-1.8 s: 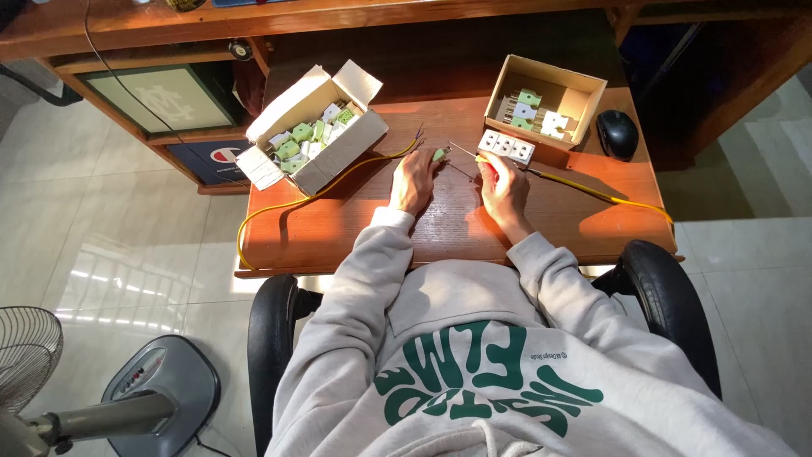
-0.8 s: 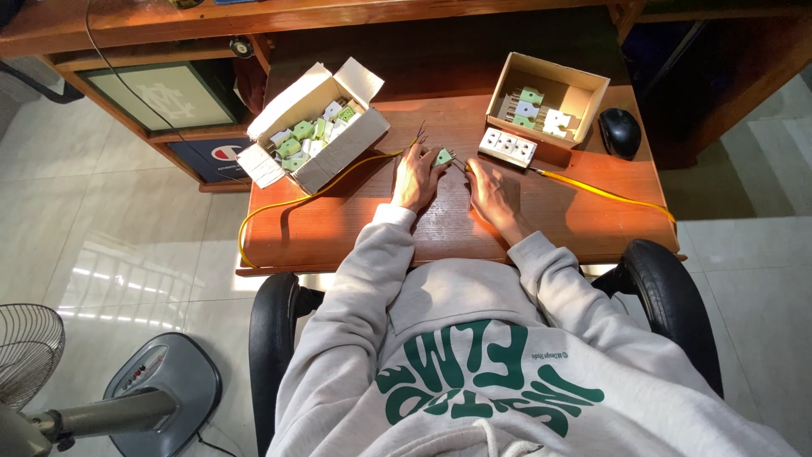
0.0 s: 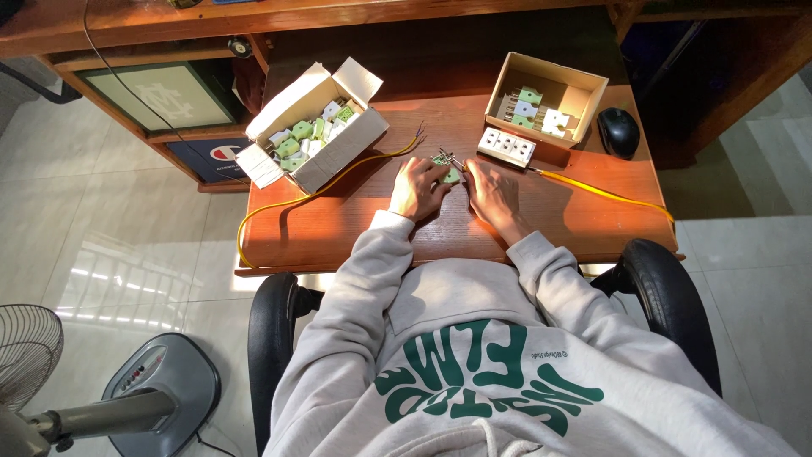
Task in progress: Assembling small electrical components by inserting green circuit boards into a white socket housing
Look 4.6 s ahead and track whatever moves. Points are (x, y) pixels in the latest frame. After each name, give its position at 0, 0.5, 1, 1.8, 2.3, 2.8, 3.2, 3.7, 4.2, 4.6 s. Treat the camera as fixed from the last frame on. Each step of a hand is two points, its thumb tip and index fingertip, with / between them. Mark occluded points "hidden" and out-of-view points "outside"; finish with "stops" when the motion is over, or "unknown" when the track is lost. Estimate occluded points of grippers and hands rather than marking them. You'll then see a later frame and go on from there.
left hand: (453, 188)/(450, 170) (449, 162)/(445, 152) (449, 162)/(445, 155) (452, 167)/(453, 157) (447, 164)/(448, 161) (438, 152)/(436, 150) (435, 149)/(435, 141) (436, 152)/(432, 145) (439, 155)/(434, 147) (442, 159)/(439, 152)

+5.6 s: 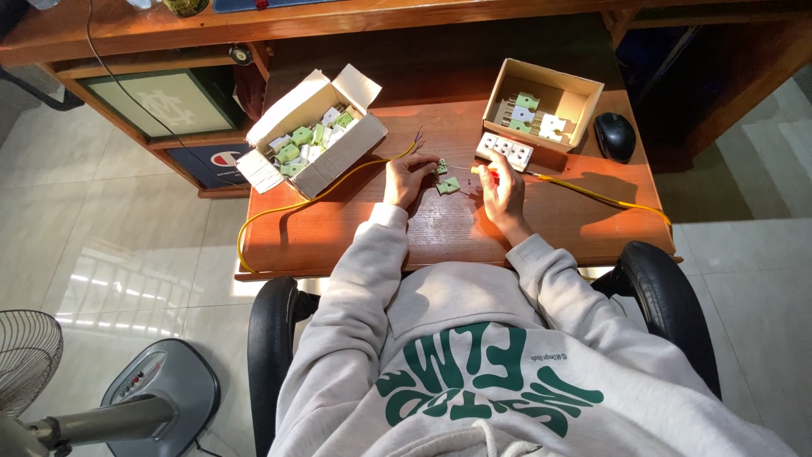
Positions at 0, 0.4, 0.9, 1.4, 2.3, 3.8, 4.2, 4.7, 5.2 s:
left hand: (439, 165)/(440, 156) (438, 166)/(438, 155) (440, 167)/(438, 158) (440, 166)/(438, 158) (440, 166)/(438, 158) (437, 167)/(435, 157) (429, 162)/(431, 159) (456, 176)/(455, 169) (449, 167)/(451, 159)

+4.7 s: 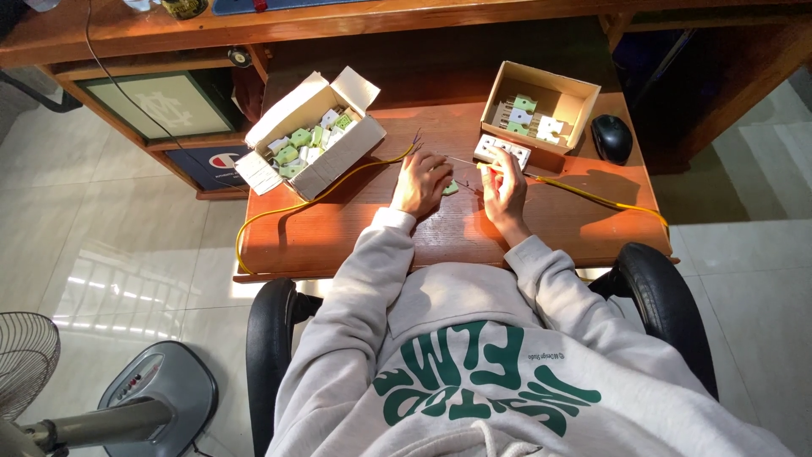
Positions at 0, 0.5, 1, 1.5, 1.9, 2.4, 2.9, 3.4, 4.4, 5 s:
left hand: (453, 176)/(452, 169) (446, 167)/(449, 160) (402, 169)/(410, 148) (440, 170)/(435, 165) (436, 168)/(436, 160) (439, 168)/(431, 156) (439, 169)/(432, 162) stops
right hand: (485, 164)/(488, 147) (485, 163)/(490, 145) (496, 157)/(500, 141) (496, 157)/(501, 141) (493, 159)/(491, 149) (473, 165)/(468, 164) (476, 164)/(469, 165) (473, 165)/(467, 168) (478, 164)/(473, 159) (476, 164)/(473, 159)

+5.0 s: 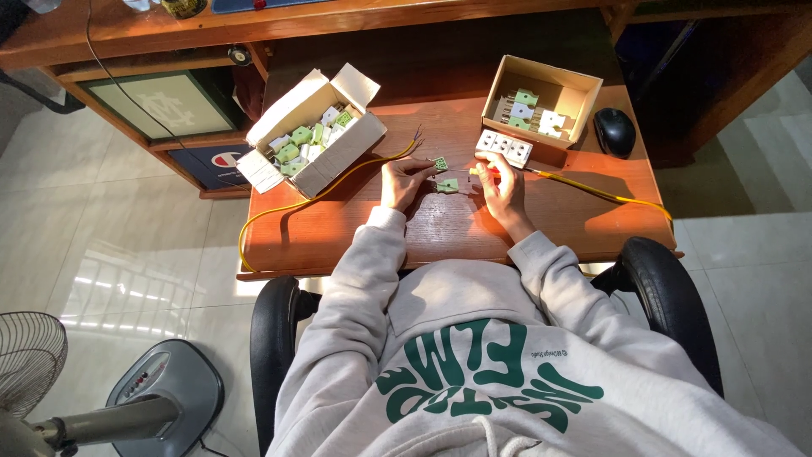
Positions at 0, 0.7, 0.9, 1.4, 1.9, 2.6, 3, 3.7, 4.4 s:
small metal plug pin: (435, 168) (434, 168) (434, 168) (434, 169) (434, 170) (435, 170) (431, 166) (456, 176) (454, 177)
left hand: (440, 168)/(437, 160) (440, 171)/(437, 163) (441, 171)/(437, 163) (440, 172)/(436, 162) (440, 173)/(437, 163) (439, 172)/(436, 162) (436, 166)/(433, 158) (457, 176)/(452, 170) (415, 151)/(409, 144)
right hand: (479, 162)/(475, 157) (478, 165)/(475, 153) (479, 167)/(476, 152) (477, 167)/(476, 149) (480, 164)/(474, 152) (478, 167)/(475, 153) (476, 164)/(476, 155) (456, 180)/(463, 184) (456, 178)/(462, 180)

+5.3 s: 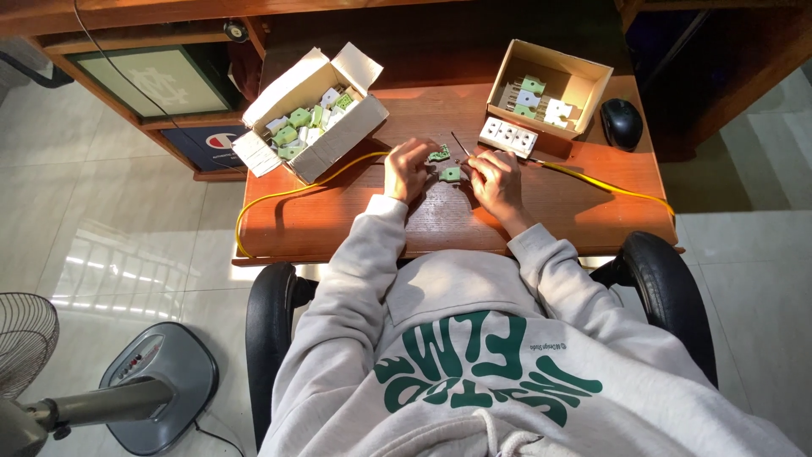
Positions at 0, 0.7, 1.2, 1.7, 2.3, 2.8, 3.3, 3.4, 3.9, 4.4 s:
small metal plug pin: (463, 163) (461, 164) (459, 162) (458, 163) (459, 165) (456, 165) (457, 163) (455, 163) (449, 160) (444, 160)
left hand: (427, 153)/(441, 151) (455, 165)/(451, 165) (453, 164)/(453, 161) (458, 169)/(456, 163) (459, 173)/(459, 164) (457, 171)/(457, 162) (455, 170)/(457, 162) (451, 166)/(454, 158) (447, 164)/(448, 156) (445, 163)/(445, 154)
right hand: (465, 164)/(469, 166) (464, 164)/(470, 175) (469, 160)/(466, 166) (463, 162)/(465, 169) (462, 160)/(466, 167) (466, 157)/(467, 165) (463, 165)/(461, 160) (464, 160)/(467, 154) (491, 153)/(487, 143) (481, 137)/(470, 144)

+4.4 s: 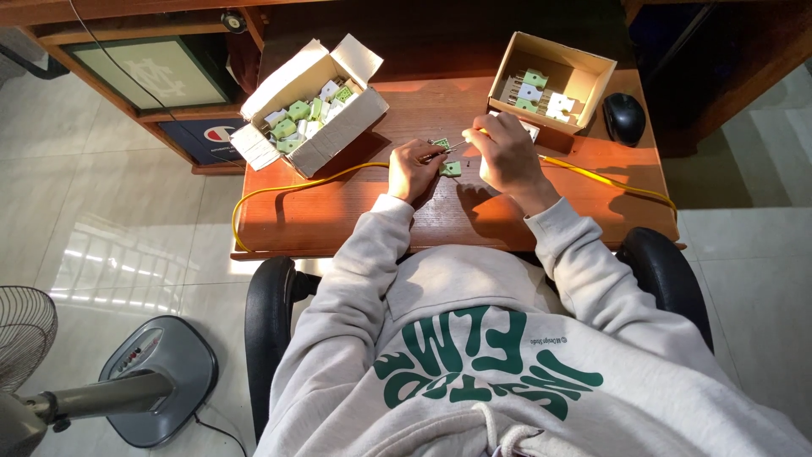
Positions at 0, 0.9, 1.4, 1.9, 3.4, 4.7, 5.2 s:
screwdriver with red and yellow handle: (471, 138) (458, 141) (452, 143) (451, 143) (449, 141) (436, 156) (434, 158)
left hand: (446, 157)/(446, 148) (446, 158)/(445, 149) (445, 158)/(445, 151) (444, 157)/(443, 148) (443, 154)/(441, 147) (441, 155)/(432, 157) (437, 160)/(428, 161)
right hand: (482, 130)/(471, 137) (472, 135)/(466, 148) (452, 135)/(462, 141) (452, 138)/(459, 130) (450, 133)/(459, 128) (443, 151)/(458, 159) (436, 157)/(453, 160)

